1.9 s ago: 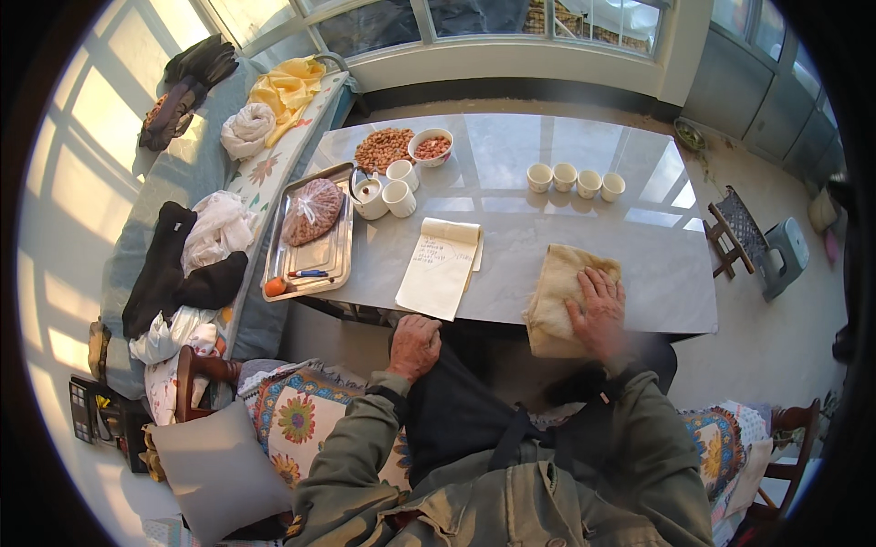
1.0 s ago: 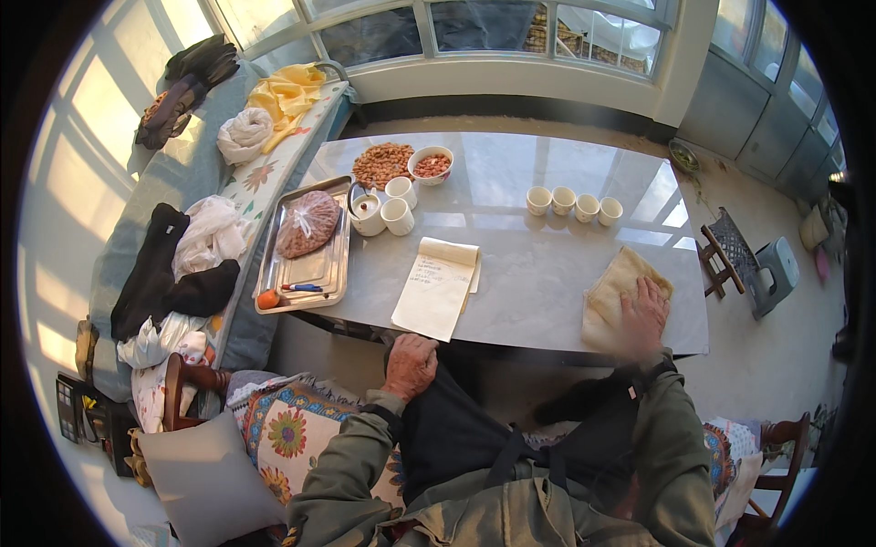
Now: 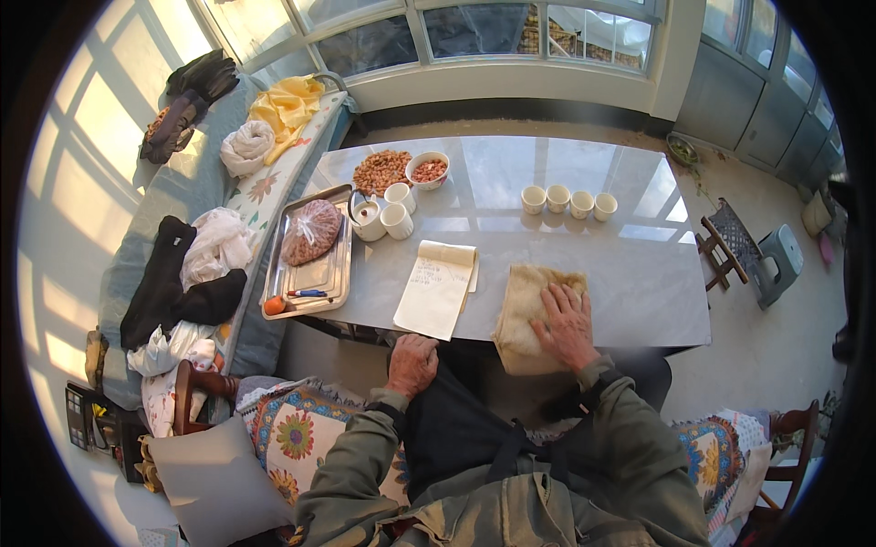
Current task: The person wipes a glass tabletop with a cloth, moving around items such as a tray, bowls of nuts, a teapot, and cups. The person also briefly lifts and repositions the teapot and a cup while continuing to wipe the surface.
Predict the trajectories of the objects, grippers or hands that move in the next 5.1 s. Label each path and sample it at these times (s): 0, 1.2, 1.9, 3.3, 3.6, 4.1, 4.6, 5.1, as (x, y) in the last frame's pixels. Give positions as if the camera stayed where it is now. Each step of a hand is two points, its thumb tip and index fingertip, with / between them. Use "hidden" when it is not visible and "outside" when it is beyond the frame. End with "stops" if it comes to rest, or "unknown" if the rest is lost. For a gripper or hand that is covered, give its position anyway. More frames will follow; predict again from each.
beige cleaning cloth: (539, 317) (617, 302) (604, 308) (593, 316) (612, 304) (609, 324) (638, 296) (600, 320)
right hand: (535, 323)/(547, 291) (618, 302)/(630, 280) (596, 319)/(617, 289) (592, 354)/(588, 324) (611, 319)/(613, 299) (650, 328)/(629, 313) (645, 307)/(636, 291) (634, 308)/(625, 305)

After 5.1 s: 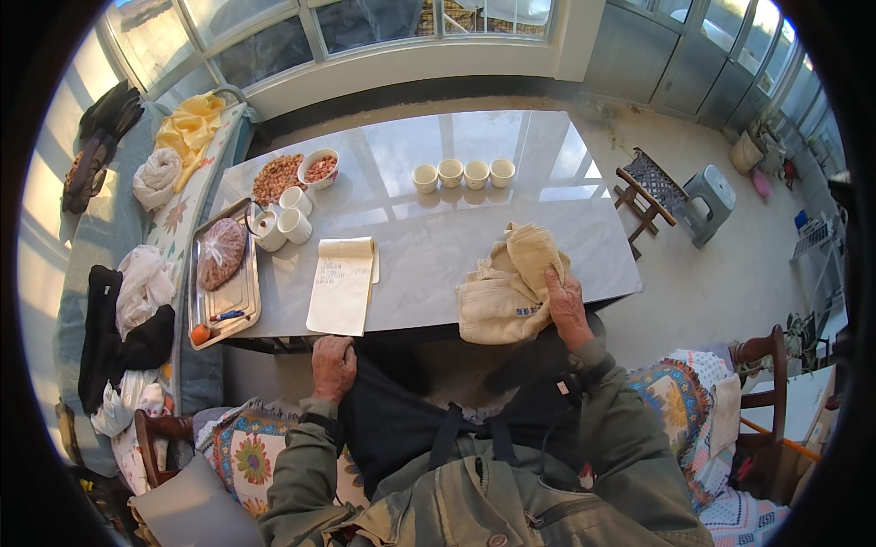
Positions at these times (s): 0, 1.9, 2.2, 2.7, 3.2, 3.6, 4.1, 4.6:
beige cleaning cloth: (515, 287) (463, 420) (442, 408) (462, 405) (427, 397) (376, 423) (423, 429) (431, 320)
right hand: (548, 269)/(539, 267) (638, 386)/(580, 336) (526, 453)/(477, 390) (434, 512)/(384, 453) (415, 540)/(362, 492) (410, 538)/(359, 498) outside/(352, 526) (456, 333)/(419, 314)

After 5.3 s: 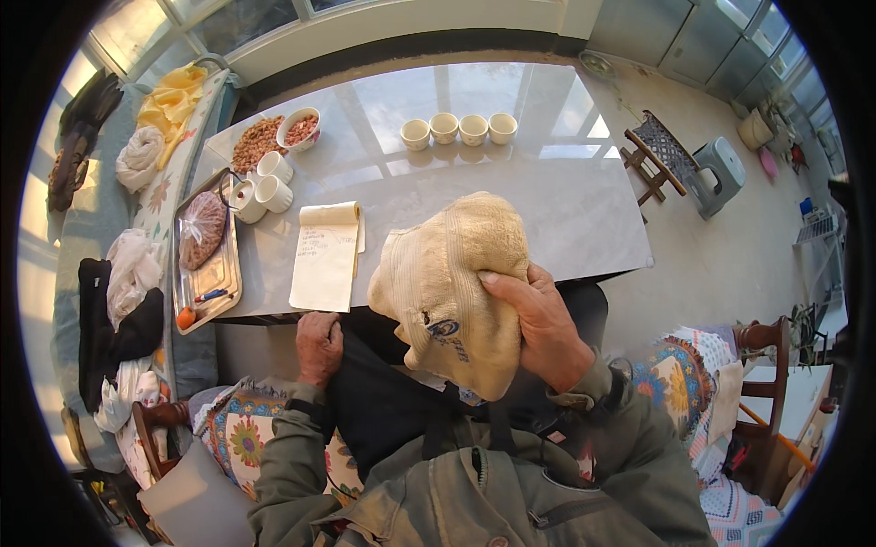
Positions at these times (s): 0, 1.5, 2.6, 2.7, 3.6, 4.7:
beige cleaning cloth: (452, 290) (548, 235) (545, 227) (546, 213) (531, 233) (590, 217)
right hand: (486, 275)/(465, 256) (582, 237)/(573, 210) (580, 223)/(586, 212) (582, 220)/(586, 212) (515, 269)/(523, 207) (566, 212)/(586, 183)

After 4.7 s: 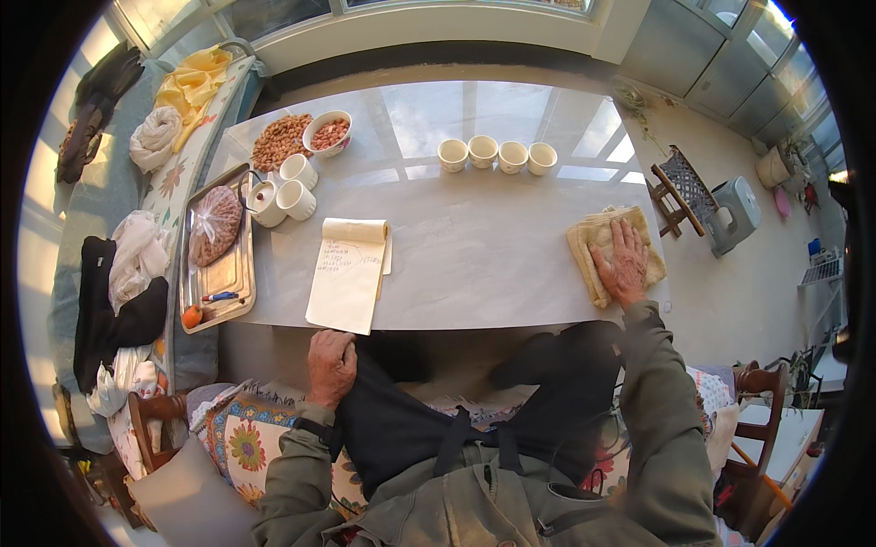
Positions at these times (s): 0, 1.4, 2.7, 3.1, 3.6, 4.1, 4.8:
beige cleaning cloth: (615, 256) hidden (564, 266) stops
white notepad with handwriting: (348, 273) (348, 273) (321, 270) (296, 277) (290, 278) (278, 272) (277, 275)
left hand: (351, 343)/(353, 338) (326, 309)/(310, 295) (366, 312)/(349, 279) (314, 315)/(309, 289) (339, 310)/(329, 283) (304, 305)/(300, 283) (346, 340)/(348, 330)

